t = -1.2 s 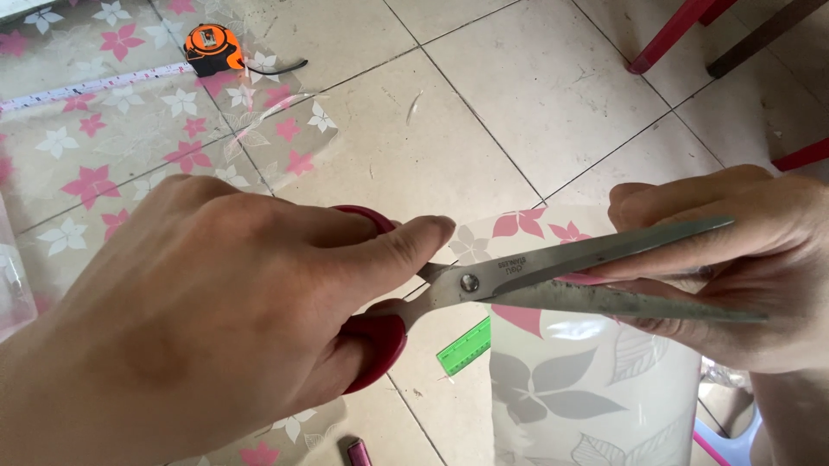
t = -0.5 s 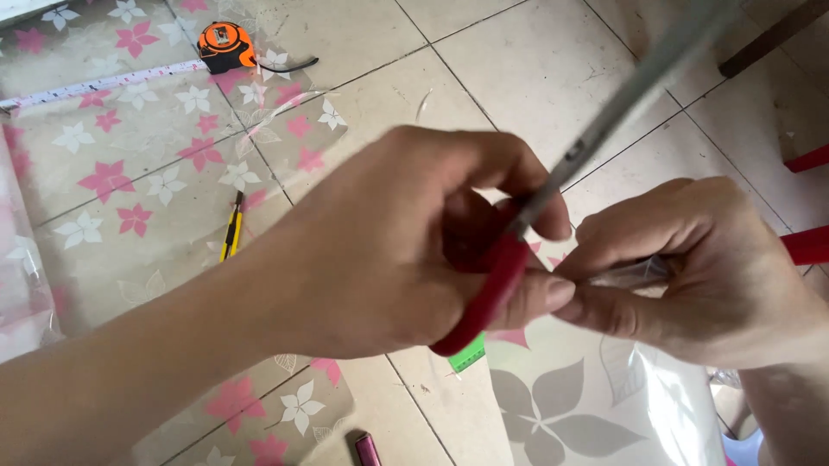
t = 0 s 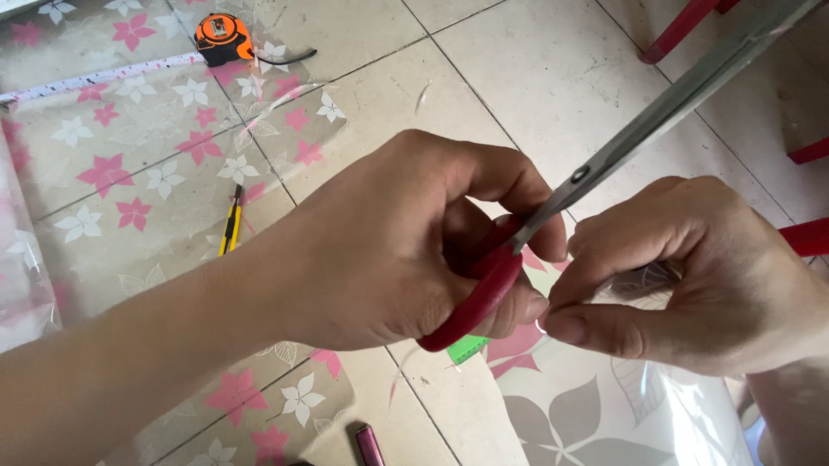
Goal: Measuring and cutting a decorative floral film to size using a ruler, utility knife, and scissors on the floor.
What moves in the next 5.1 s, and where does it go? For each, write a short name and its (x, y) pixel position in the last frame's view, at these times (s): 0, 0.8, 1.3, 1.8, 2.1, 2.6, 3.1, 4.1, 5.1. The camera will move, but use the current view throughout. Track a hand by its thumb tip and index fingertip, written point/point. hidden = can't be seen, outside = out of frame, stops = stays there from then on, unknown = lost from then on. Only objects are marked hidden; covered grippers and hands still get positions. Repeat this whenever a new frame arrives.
red-handled scissors: (583, 173) (533, 294) (512, 278) (493, 261) (488, 263) (481, 268) (472, 274) (460, 258) (451, 265)
piece of translucent floral film: (602, 382) (635, 337) (640, 317) (632, 306) (634, 311) (652, 333) (654, 334) (652, 330) (639, 325)
left hand: (536, 311)/(540, 270) (445, 338)/(490, 284) (391, 312)/(458, 243) (366, 286)/(441, 241) (365, 277)/(432, 241) (360, 277)/(433, 245) (354, 280)/(430, 236) (347, 258)/(418, 217) (347, 263)/(413, 222)
right hand: (547, 331)/(562, 338) (624, 286)/(610, 267) (674, 282)/(621, 238) (673, 278)/(659, 251) (668, 277)/(660, 261) (692, 279)/(709, 269) (691, 282)/(674, 254) (687, 276)/(703, 267) (691, 283)/(660, 245)

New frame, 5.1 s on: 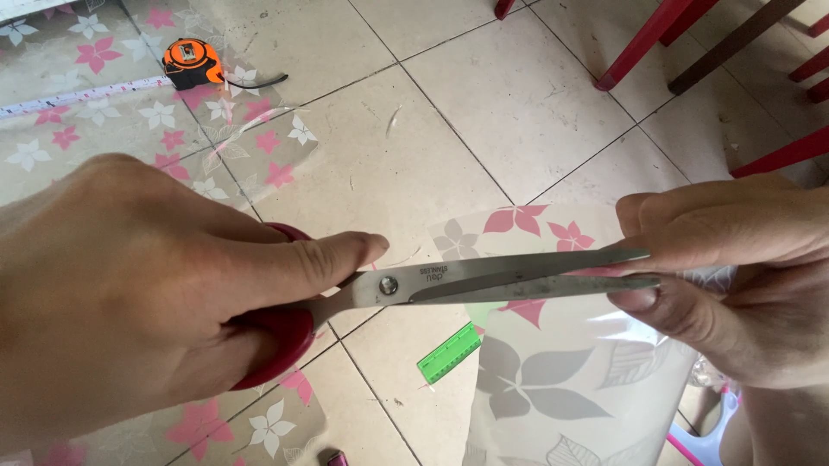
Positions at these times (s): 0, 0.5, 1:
right hand: (621, 296)/(594, 262) (633, 301)/(614, 283) (622, 291)/(605, 266)

